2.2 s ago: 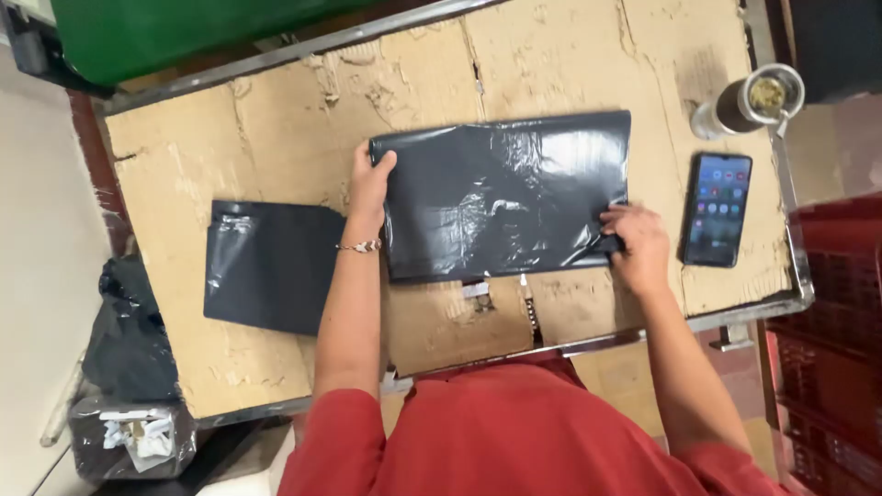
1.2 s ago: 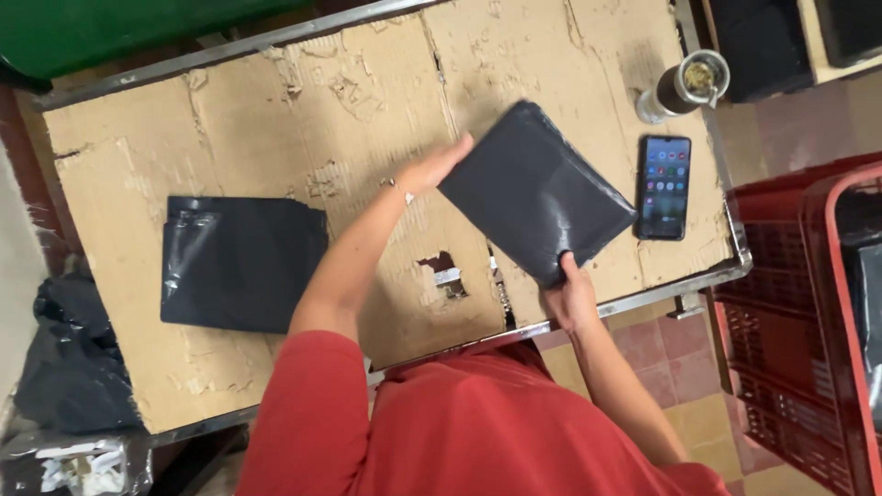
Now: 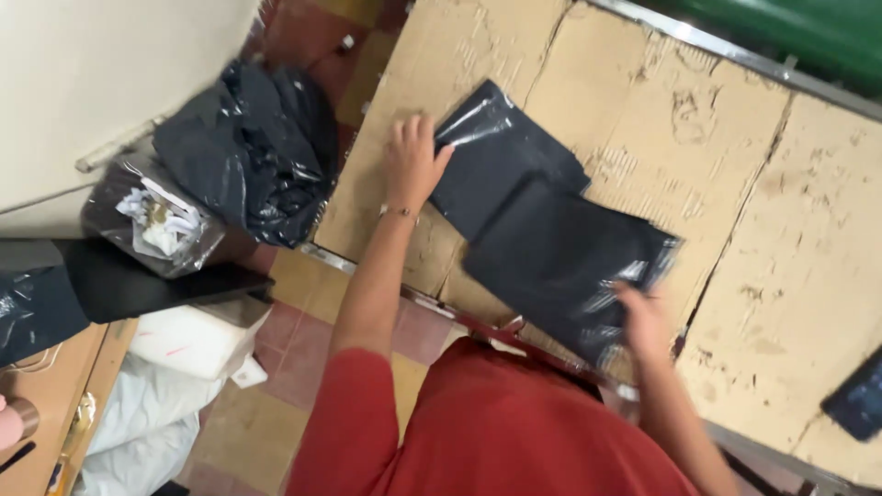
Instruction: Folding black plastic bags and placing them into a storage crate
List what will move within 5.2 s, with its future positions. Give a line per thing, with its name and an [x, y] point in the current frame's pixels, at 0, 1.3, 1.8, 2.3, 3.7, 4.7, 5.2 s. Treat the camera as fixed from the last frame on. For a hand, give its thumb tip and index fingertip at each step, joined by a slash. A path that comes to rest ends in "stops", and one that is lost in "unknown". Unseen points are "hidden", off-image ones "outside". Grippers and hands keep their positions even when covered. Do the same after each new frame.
black plastic bag: [499, 152] [522, 212] [734, 455] outside hidden hidden hidden
black plastic bag: [568, 269] [549, 221] [752, 460] outside hidden hidden hidden
black plastic bag: hidden [556, 2] [556, 2] [556, 2] outside [517, 120] [576, 287]
left hand: [450, 150]/[431, 126] [492, 209]/[492, 184] outside [870, 474]/[858, 452] [475, 224]/[473, 226] [412, 217]/[402, 195] unknown
right hand: [607, 284]/[614, 273] [579, 251]/[648, 207] outside outside [618, 80]/[633, 87] [609, 275]/[641, 249] outside

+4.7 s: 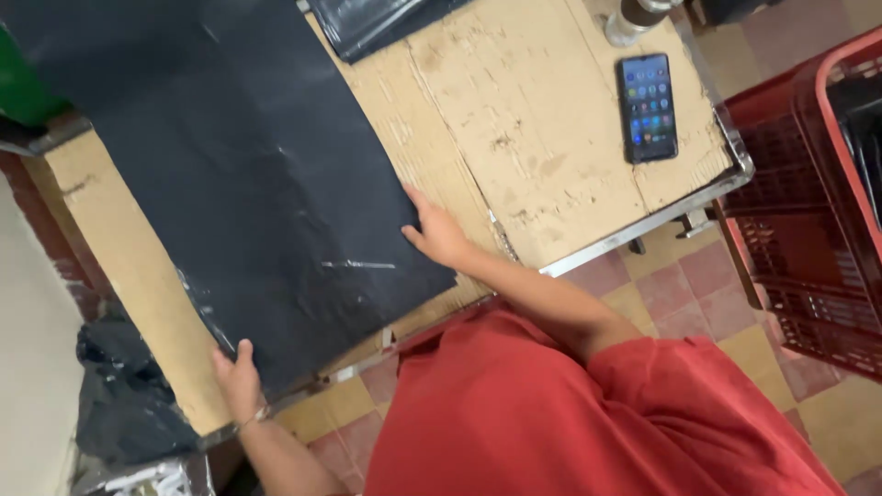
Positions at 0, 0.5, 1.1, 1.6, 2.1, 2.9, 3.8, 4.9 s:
black plastic bag: [255, 179] [310, 316] [266, 232] [290, 192] [271, 181] [305, 244] [343, 244] [342, 245]
right hand: [405, 224]/[404, 184] [554, 367]/[520, 365] [348, 151]/[355, 152] [301, 72]/[307, 68] [264, 61]/[285, 29] [386, 210]/[383, 214] [386, 288]/[385, 297] [655, 119]/[652, 99]

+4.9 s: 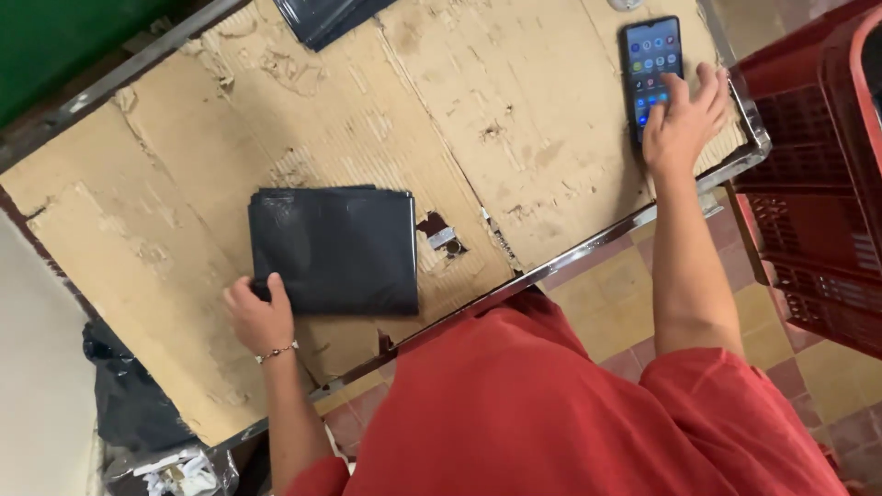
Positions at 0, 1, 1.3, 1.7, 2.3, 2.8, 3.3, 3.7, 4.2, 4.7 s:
black plastic bag: [335, 251] [245, 260] stops
black plastic bag: [331, 18] outside outside [421, 11] [521, 322] [435, 78] [433, 55] [443, 65] [461, 133] [481, 142]
left hand: [272, 276]/[253, 282] [396, 155]/[397, 151] [445, 116]/[449, 107] [359, 172]/[339, 160] outside/[431, 471] [280, 23]/[260, 16] outside [337, 10]/[325, 14] [318, 124]/[330, 119] [470, 259]/[455, 256]
right hand: [667, 102]/[664, 80] outside outside [565, 102]/[566, 91] [735, 197]/[732, 181] outside outside outside [573, 112]/[575, 120] [476, 239]/[455, 200]

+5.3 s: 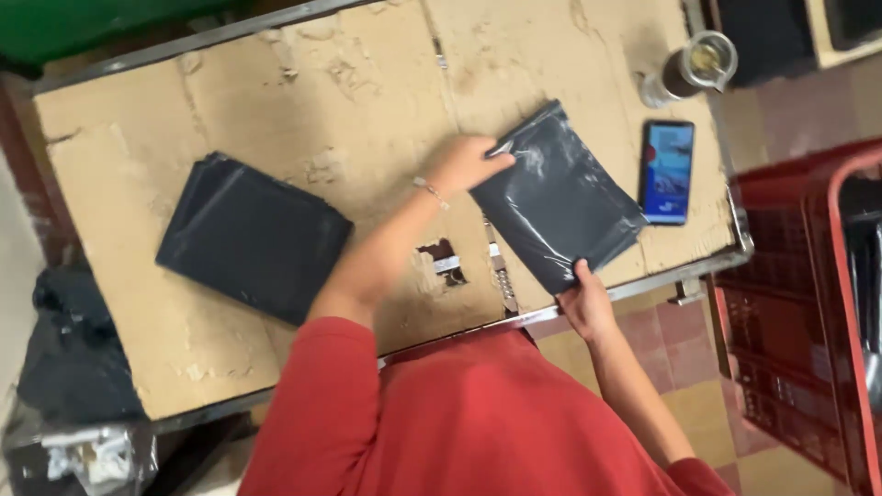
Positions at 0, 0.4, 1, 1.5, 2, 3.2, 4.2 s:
black plastic bag: [254, 238] [254, 238] [266, 241] [320, 290] [830, 405] hidden hidden
black plastic bag: [558, 197] [542, 255] [233, 252] [328, 315] outside outside hidden
left hand: [512, 154]/[494, 155] [515, 224]/[513, 229] [201, 214]/[171, 209] [301, 305]/[300, 289] [674, 364]/[682, 344] [413, 207]/[412, 203] [144, 22]/[172, 27]
right hand: [578, 254]/[564, 253] [565, 261]/[565, 248] [303, 265]/[308, 246] [386, 300]/[404, 228] outside [732, 272]/[718, 258] outside

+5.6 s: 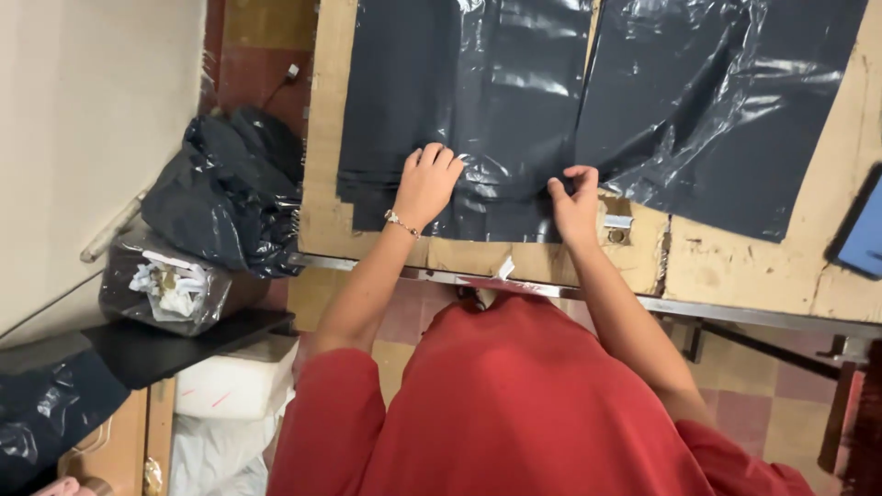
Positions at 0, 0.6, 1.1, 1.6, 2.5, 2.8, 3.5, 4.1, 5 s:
black plastic bag: [462, 117] [454, 107] [453, 93] [444, 138] [473, 55] [471, 48] [465, 123] [467, 133] [496, 173]
left hand: [451, 169]/[455, 162] [461, 203]/[461, 179] [336, 200]/[346, 173] [260, 229]/[294, 226] [402, 17]/outside [482, 86]/[478, 55] [345, 120]/[339, 113] [360, 200]/[368, 199] [430, 141]/[438, 174]
right hand: [553, 181]/[567, 170] [543, 166]/[566, 143] [558, 134]/[572, 81] [712, 302]/[698, 236] outside outside [588, 152]/[574, 129] [571, 191]/[562, 183] [508, 243]/[499, 249]

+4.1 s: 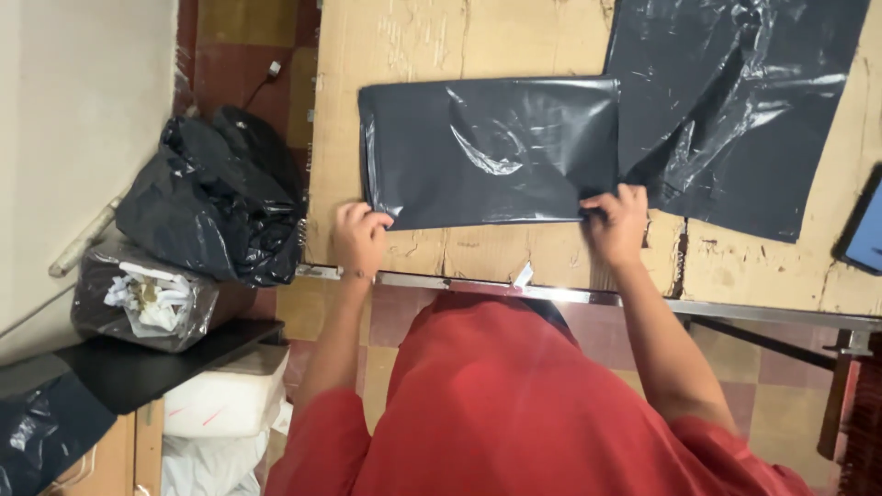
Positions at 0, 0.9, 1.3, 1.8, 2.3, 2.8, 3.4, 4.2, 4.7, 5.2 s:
black plastic bag: [489, 153] [514, 191] [534, 195] [454, 150] stops
black plastic bag: [730, 110] [730, 110] [730, 110] [669, 113] [672, 87] [691, 93] [735, 238] [625, 143] [637, 140] [636, 195]
left hand: [379, 223]/[388, 221] [448, 159]/[454, 192] [482, 162]/[465, 155] [455, 115]/[436, 85] [668, 229]/[672, 156] [610, 191]/[640, 171] [772, 370]/[749, 385] [584, 105]/[562, 96] [664, 118]/[653, 111] [569, 89]/[581, 100]
right hand: [593, 209]/[585, 202] [530, 262]/[520, 267] [560, 243]/[548, 246] [757, 196]/[786, 204] [831, 152]/[848, 148] outside outside [795, 37]/[809, 36] [777, 19]/[805, 6] [796, 215]/[791, 214]

